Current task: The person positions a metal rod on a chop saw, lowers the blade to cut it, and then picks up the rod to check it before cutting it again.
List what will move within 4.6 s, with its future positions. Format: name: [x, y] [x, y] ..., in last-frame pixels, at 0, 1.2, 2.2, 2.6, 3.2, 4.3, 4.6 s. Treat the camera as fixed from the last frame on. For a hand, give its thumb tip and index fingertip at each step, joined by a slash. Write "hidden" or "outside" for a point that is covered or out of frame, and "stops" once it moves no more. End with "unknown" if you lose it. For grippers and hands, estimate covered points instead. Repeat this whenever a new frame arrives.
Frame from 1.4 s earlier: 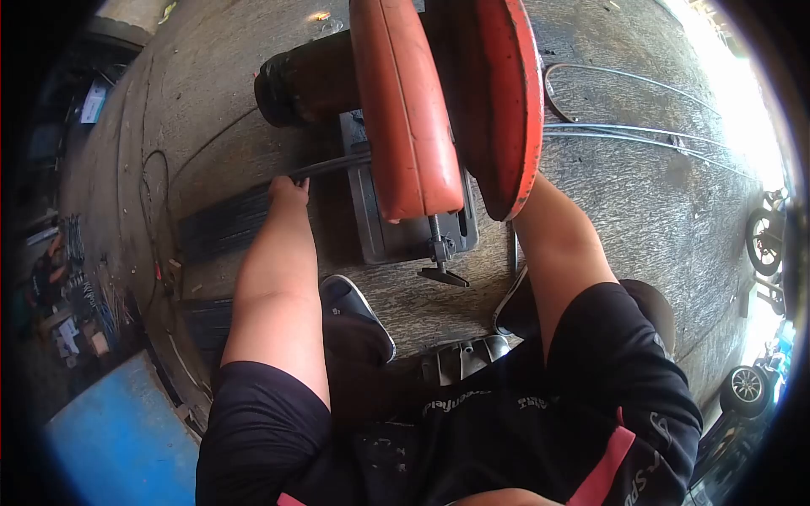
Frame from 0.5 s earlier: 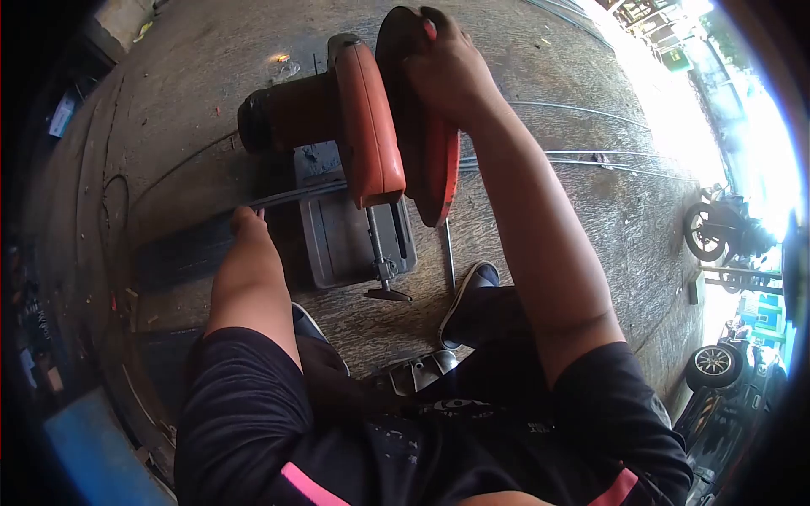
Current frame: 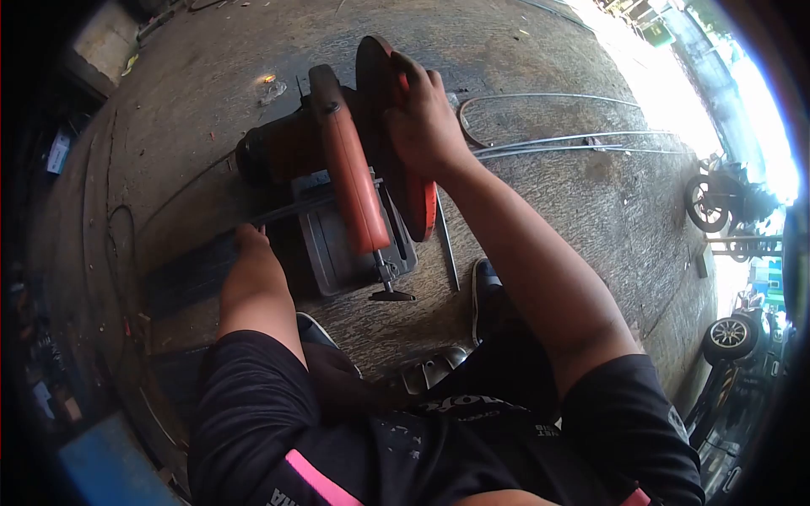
red chop saw head: [361, 139] [360, 178] stops
bundle of long metal rods: [489, 152] [450, 160] [473, 157] [467, 161] [477, 183] [450, 199] [450, 199]
left hand: [244, 220]/[247, 220] [255, 234]/[249, 235] [270, 228]/[265, 233] [276, 229]/[266, 232] [249, 226]/[255, 225] [220, 315]/[221, 317] [222, 308]/[221, 317]
right hand: [392, 112]/[403, 56] [403, 201]/[408, 158] [396, 206]/[400, 158] [398, 205]/[405, 158] [368, 200]/[364, 168] [266, 292]/[267, 289] [277, 295]/[274, 291]

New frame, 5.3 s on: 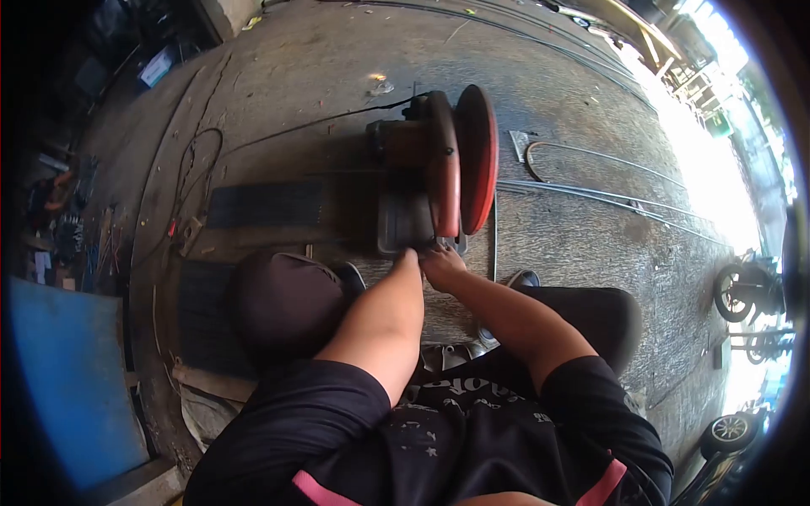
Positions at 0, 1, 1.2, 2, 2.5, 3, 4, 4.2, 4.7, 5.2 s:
left hand: [407, 252]/[413, 258] [422, 253]/[430, 254] [433, 253]/[443, 252] [415, 250]/[421, 251] [431, 259]/[434, 258] [406, 250]/[413, 246] [426, 248]/[438, 257] [427, 241]/[440, 247] [421, 239]/[434, 240] [414, 239]/[425, 236]
right hand: [430, 271]/[425, 266] [434, 253]/[443, 252] [435, 257]/[436, 252] [444, 257]/[445, 257] [431, 256]/[440, 266] [451, 262]/[458, 264] [431, 257]/[444, 266] [435, 256]/[445, 259] stops

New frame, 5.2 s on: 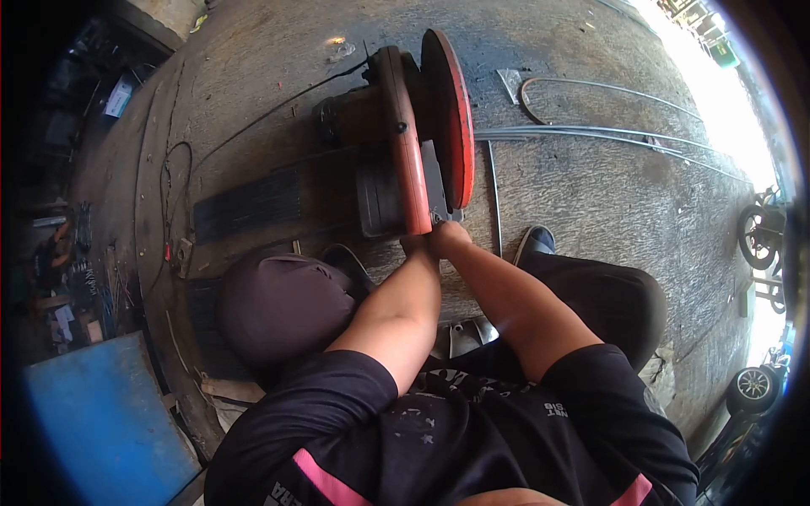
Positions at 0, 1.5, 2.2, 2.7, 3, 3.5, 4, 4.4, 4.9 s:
red chop saw head: [408, 120] [408, 120] [407, 108] [408, 45] [409, 74] [407, 111] [407, 116] [407, 124] [408, 125]
left hand: [400, 219]/[412, 211] [478, 229]/[474, 249] [430, 146]/[419, 155] outside/[413, 6] [415, 48]/[409, 60] [430, 144]/[431, 155] [427, 152]/[429, 168] [430, 168]/[429, 183] [430, 171]/[424, 181]
right hand: [430, 238]/[437, 236] [475, 260]/[484, 241] [460, 106]/[468, 86] outside/[422, 2] [434, 34]/[447, 29] [444, 92]/[464, 70] [446, 99]/[464, 72] [446, 118]/[467, 89] [445, 120]/[466, 91]

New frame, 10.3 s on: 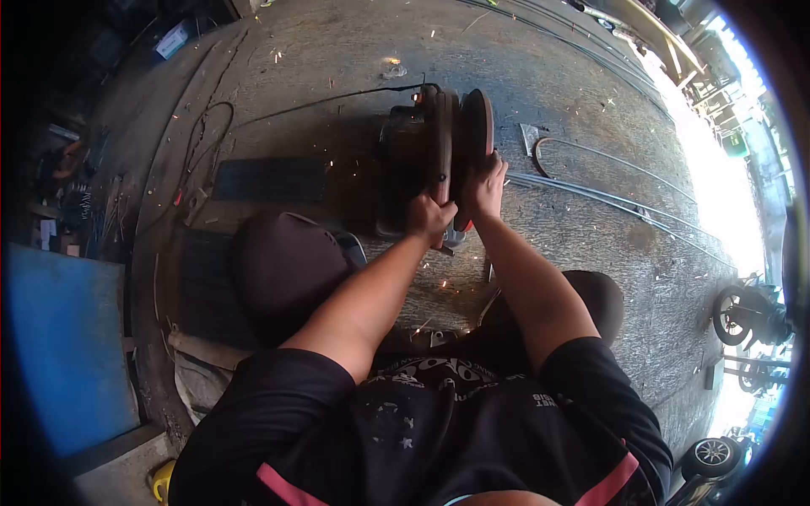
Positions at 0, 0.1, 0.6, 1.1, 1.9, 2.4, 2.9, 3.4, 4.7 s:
red chop saw head: [445, 157] [445, 157] [442, 155] [442, 146] [462, 81] stops
left hand: [452, 203]/[441, 188] [452, 204]/[440, 188] [454, 204]/[441, 190] [455, 190]/[447, 190] [478, 27]/[469, 42] [413, 105]/[414, 111] [428, 247]/[421, 246] [428, 264]/[426, 261] [415, 239]/[387, 233]
right hand: [475, 166]/[495, 149] [474, 167]/[494, 150] [476, 167]/[497, 151] [478, 164]/[499, 146] [503, 59]/[516, 51] [506, 77]/[518, 71] [434, 253]/[437, 250] [430, 245]/[438, 249] [467, 263]/[463, 263]

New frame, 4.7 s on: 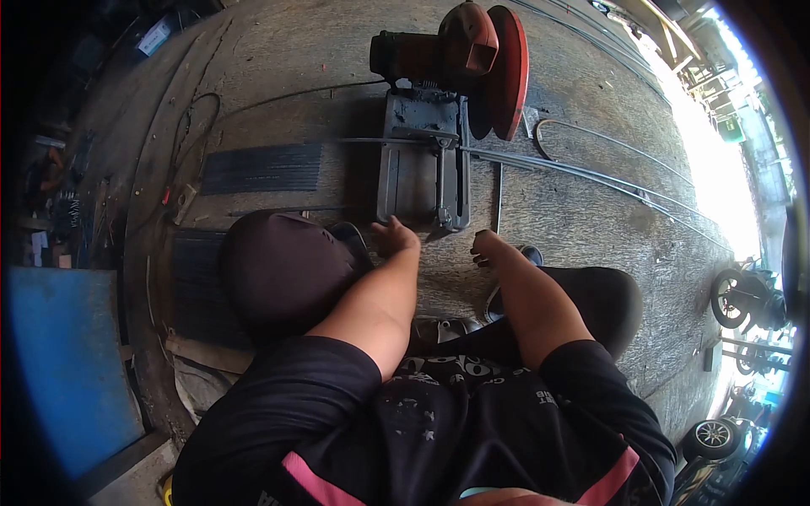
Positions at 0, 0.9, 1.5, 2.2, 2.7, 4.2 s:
left hand: [418, 227]/[388, 221] [420, 210]/[396, 208] [385, 211]/[368, 223] [398, 212]/[378, 222] [411, 215]/[387, 218] [402, 224]/[382, 219]
right hand: [470, 249]/[466, 248] [457, 267]/[444, 263] [469, 260]/[464, 254] [458, 240]/[456, 251] [457, 257]/[440, 251] [462, 257]/[456, 249]

